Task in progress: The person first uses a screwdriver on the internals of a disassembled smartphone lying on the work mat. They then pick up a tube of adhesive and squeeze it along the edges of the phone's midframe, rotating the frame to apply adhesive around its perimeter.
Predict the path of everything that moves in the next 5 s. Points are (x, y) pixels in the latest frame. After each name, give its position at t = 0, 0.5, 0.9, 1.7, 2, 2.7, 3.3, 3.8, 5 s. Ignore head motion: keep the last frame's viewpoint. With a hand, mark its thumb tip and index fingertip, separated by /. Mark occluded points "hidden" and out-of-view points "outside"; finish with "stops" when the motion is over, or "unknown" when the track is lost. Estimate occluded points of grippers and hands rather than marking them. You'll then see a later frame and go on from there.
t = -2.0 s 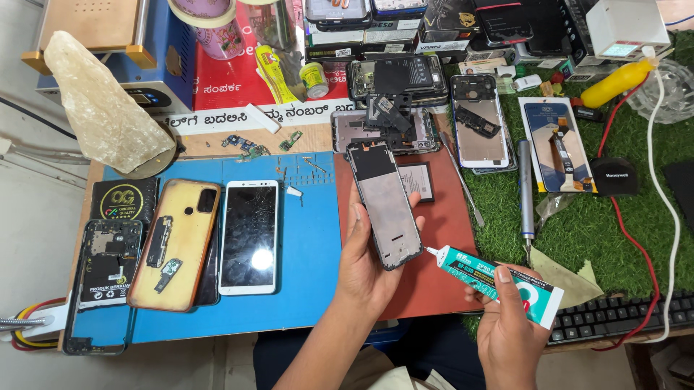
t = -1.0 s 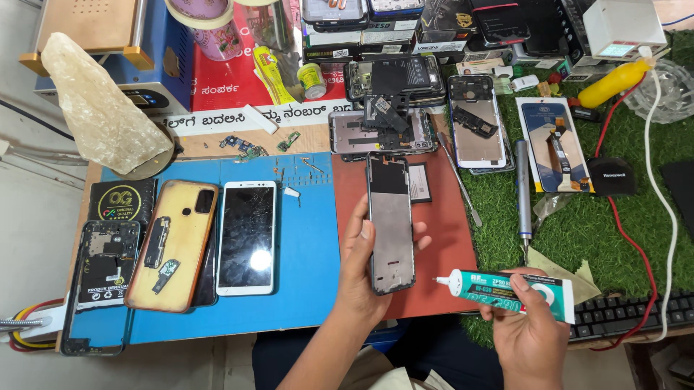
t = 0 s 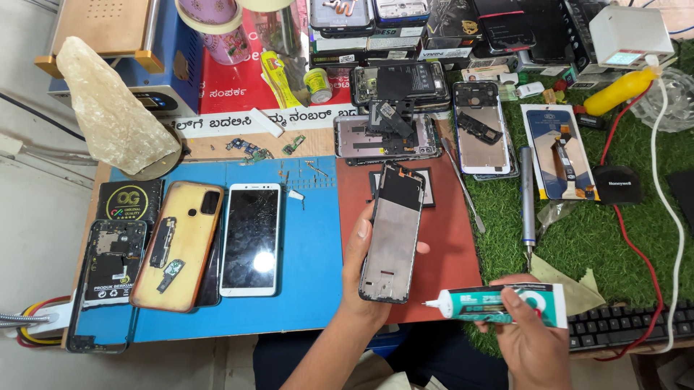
teal and white adhesive tube: (501, 304) (488, 298) (488, 299) (488, 297) (488, 296) (487, 295) (487, 294) (487, 292) (489, 288)
right hand: (512, 296)/(507, 284) (500, 287)/(489, 278) (498, 288)/(487, 278) (497, 286)/(486, 276) (497, 286)/(488, 277) (497, 285)/(488, 276) (498, 284)/(488, 275) (499, 283)/(488, 275) (499, 278)/(490, 271)

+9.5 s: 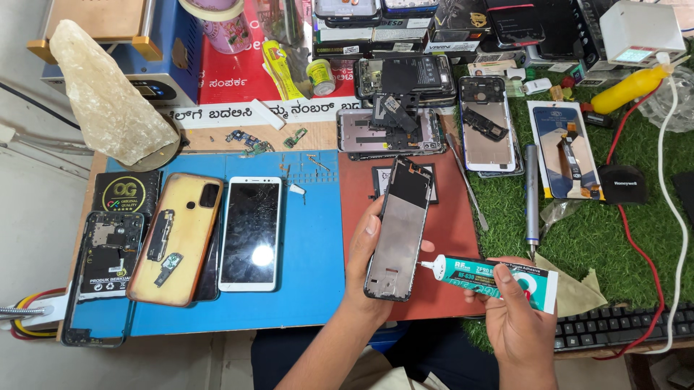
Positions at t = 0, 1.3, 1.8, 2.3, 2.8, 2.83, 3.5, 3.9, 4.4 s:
teal and white adhesive tube: (494, 281) (495, 280) (495, 279) (496, 278) (496, 277) (496, 277) (500, 276) (508, 276) (511, 275)
right hand: (503, 272)/(496, 263) (505, 271)/(498, 263) (505, 270)/(497, 263) (506, 270)/(499, 261) (505, 269)/(500, 260) (505, 269)/(500, 260) (511, 268)/(503, 260) (524, 267)/(510, 258) (529, 267)/(513, 257)

